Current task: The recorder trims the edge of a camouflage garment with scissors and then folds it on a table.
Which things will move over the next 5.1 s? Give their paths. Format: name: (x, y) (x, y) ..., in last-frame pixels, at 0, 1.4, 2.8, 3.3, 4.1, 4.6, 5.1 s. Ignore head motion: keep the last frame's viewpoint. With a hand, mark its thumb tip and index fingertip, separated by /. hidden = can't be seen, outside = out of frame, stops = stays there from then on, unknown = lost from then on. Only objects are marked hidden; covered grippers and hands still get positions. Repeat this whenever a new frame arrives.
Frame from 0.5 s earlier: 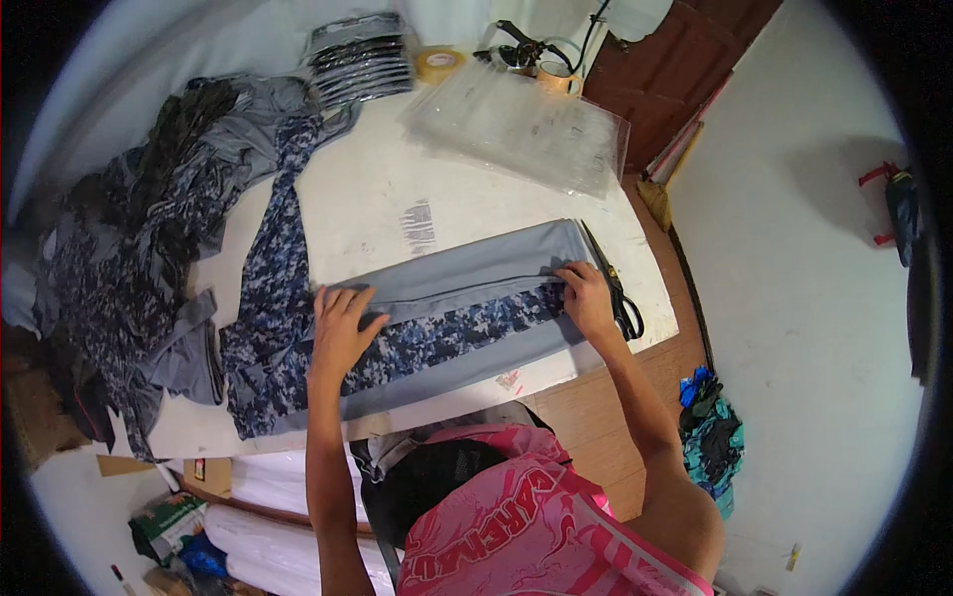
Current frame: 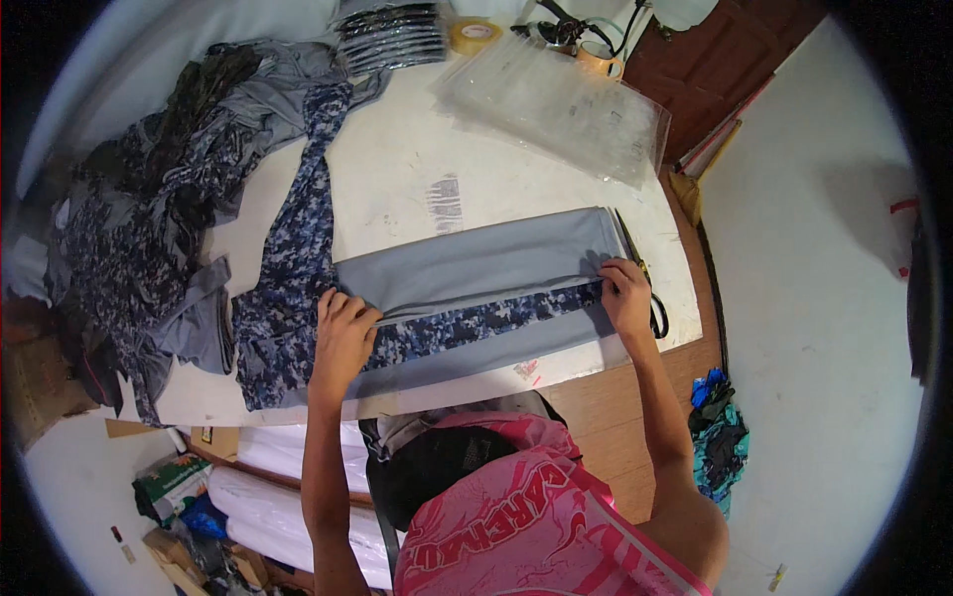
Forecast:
blue camouflage and gray shirt: (432, 320) (366, 300) (375, 349) (407, 325) (434, 314) (406, 320) (382, 325)
left hand: (375, 328)/(377, 318) (276, 337)/(248, 323) (248, 354)/(256, 345) (247, 355)/(246, 345) (356, 346)/(345, 330) (359, 324)/(330, 298) (277, 319)/(246, 318)
right hand: (610, 282)/(605, 272) (311, 211)/(295, 204) (440, 558)/(381, 587) (544, 294)/(529, 270) (596, 239)/(600, 216) (455, 317)/(457, 273) (489, 283)/(505, 241)

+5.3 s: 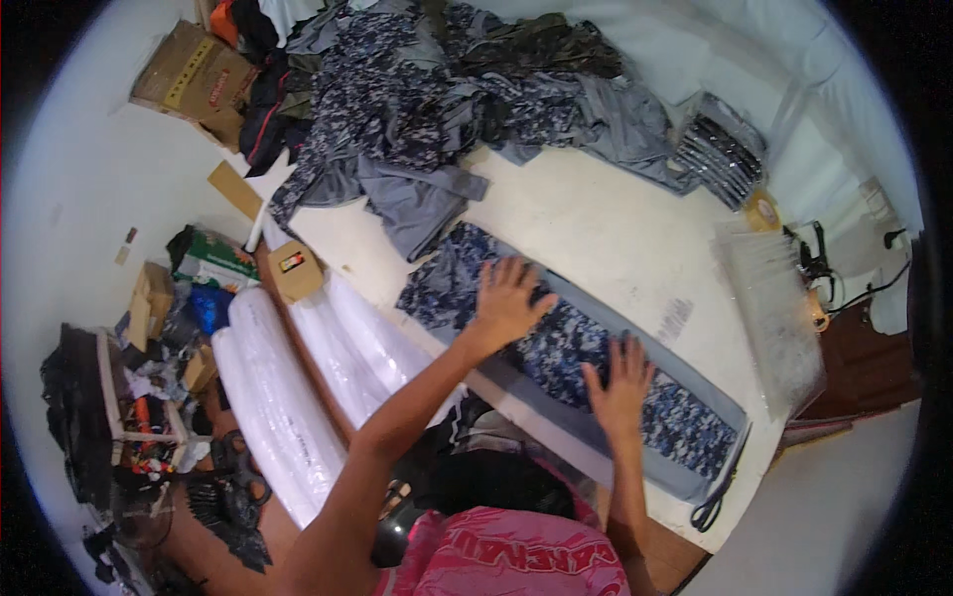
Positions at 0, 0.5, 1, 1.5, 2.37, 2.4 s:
blue camouflage and gray shirt: (569, 355) (568, 351) (571, 353) (566, 335) (509, 323) (510, 324)
left hand: (550, 300)/(530, 267) (471, 253)/(450, 224) (535, 327)/(531, 292) (503, 318)/(503, 283) (439, 286)/(442, 264) (439, 285)/(441, 262)
right hand: (589, 367)/(619, 343) (672, 398)/(705, 384) (719, 434)/(734, 431) (756, 375)/(772, 366) (600, 373)/(622, 379) (608, 373)/(625, 383)

